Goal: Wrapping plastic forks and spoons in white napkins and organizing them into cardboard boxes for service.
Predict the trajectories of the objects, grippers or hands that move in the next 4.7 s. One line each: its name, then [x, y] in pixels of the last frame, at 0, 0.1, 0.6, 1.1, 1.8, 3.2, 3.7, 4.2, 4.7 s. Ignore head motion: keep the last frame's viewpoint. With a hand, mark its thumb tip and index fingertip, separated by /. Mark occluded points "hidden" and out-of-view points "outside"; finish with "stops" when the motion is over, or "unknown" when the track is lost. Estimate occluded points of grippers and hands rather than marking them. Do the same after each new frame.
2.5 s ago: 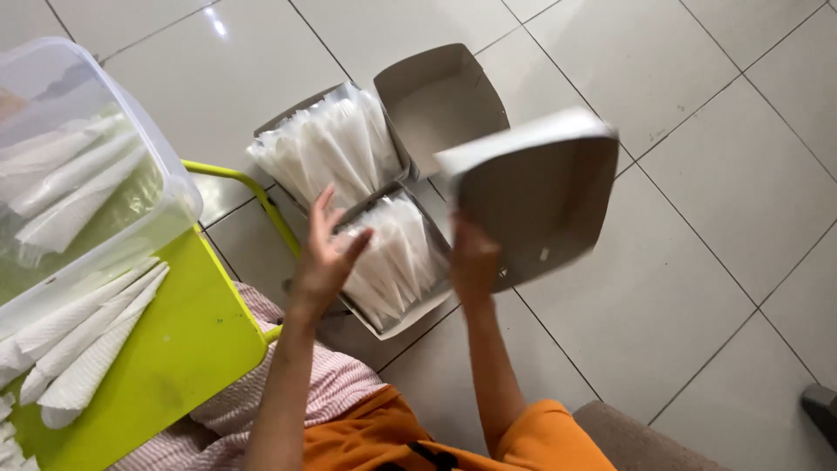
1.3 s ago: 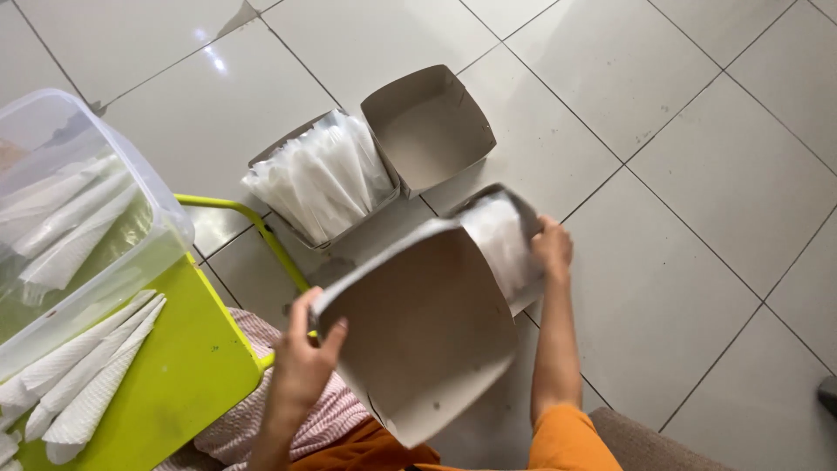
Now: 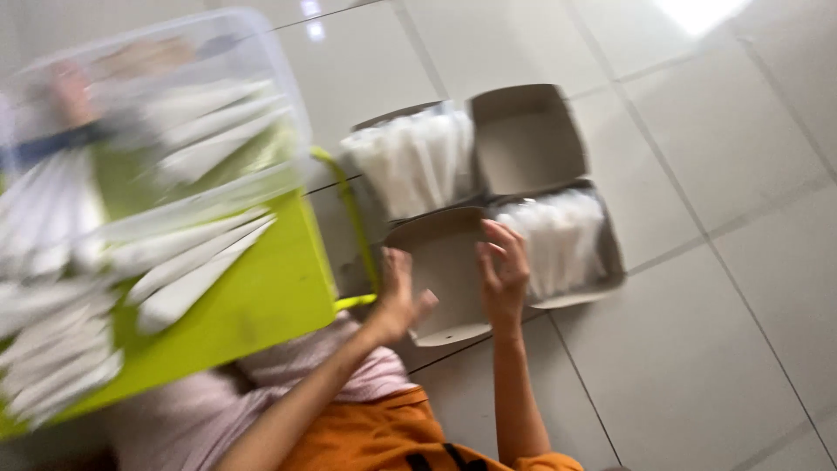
empty cardboard box: [442, 275] [439, 309] stops
bagged napkin-wrapped cutlery set: hidden hidden [201, 179] [203, 174] outside outside outside [167, 455] [232, 427]
left hand: [436, 295]/[402, 256] [431, 363]/[437, 309] unknown
right hand: [479, 244]/[485, 220] [410, 244]/[407, 222] [260, 167]/[234, 150] [268, 180]/[245, 151] [78, 407]/[54, 350] [149, 412]/[131, 406] [176, 412]/[167, 413] [188, 432]/[188, 425] [255, 433]/[266, 426]

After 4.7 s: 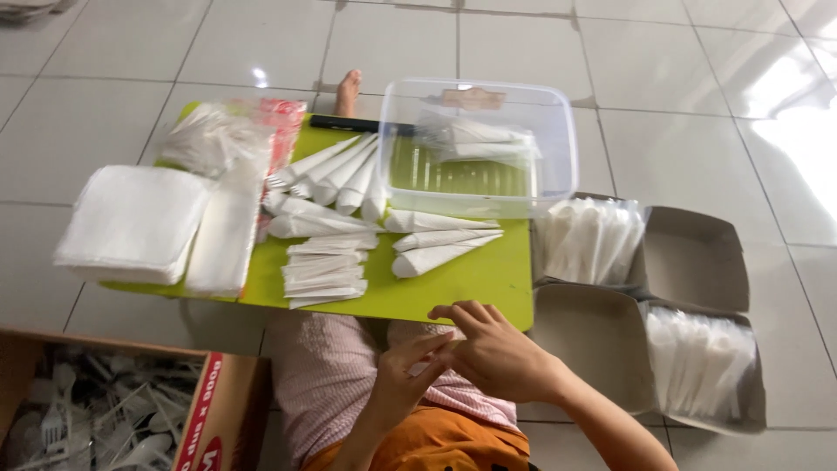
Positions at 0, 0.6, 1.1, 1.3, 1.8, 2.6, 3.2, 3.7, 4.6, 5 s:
bagged napkin-wrapped cutlery set: [438, 351] [621, 304] [569, 299] [565, 299] [571, 293] [554, 349] stops
bagged napkin-wrapped cutlery set: hidden hidden hidden hidden hidden [613, 191] [354, 250] [288, 288] [359, 283] [410, 286]
paper-wrapped toothpick: hidden hidden hidden hidden hidden hidden hidden hidden [426, 189] [450, 239]
left hand: [454, 362]/[451, 333] [592, 278]/[598, 280] [547, 282]/[549, 270] [551, 310]/[557, 301] [563, 309]/[558, 281] [612, 286]/[598, 233] [354, 233]/[351, 219] [269, 257]/[271, 236] [367, 272]/[366, 222] [425, 285]/[433, 240]
right hand: [447, 365]/[447, 365] [603, 329]/[604, 316] [565, 312]/[565, 308] [553, 311]/[554, 306] [565, 292]/[573, 276] [617, 204]/[614, 205] [476, 248]/[474, 232] [383, 247]/[374, 236] [466, 169]/[472, 158] [471, 205]/[464, 203]

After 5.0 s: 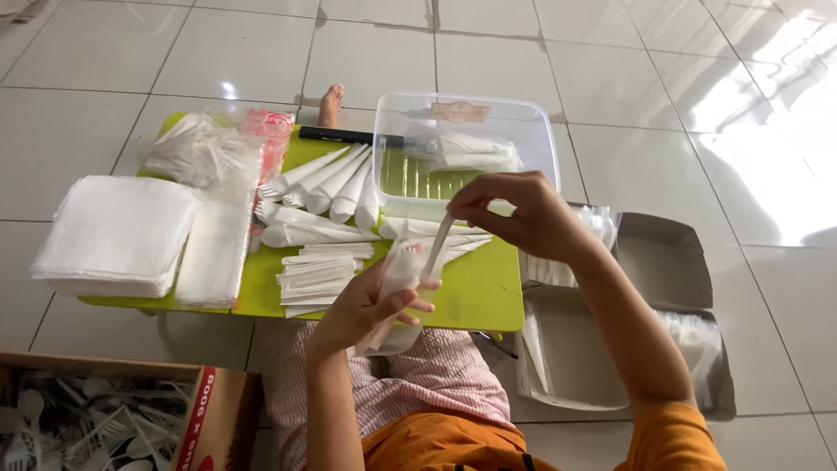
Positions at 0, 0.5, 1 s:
bagged napkin-wrapped cutlery set: [396, 290] [413, 298] [425, 303]
paper-wrapped toothpick: [438, 243] [441, 275] hidden
left hand: [412, 290]/[420, 246] [428, 288]/[441, 265] [444, 300]/[452, 290]
right hand: [460, 211]/[452, 209] [454, 246]/[447, 245] [482, 276]/[480, 273]

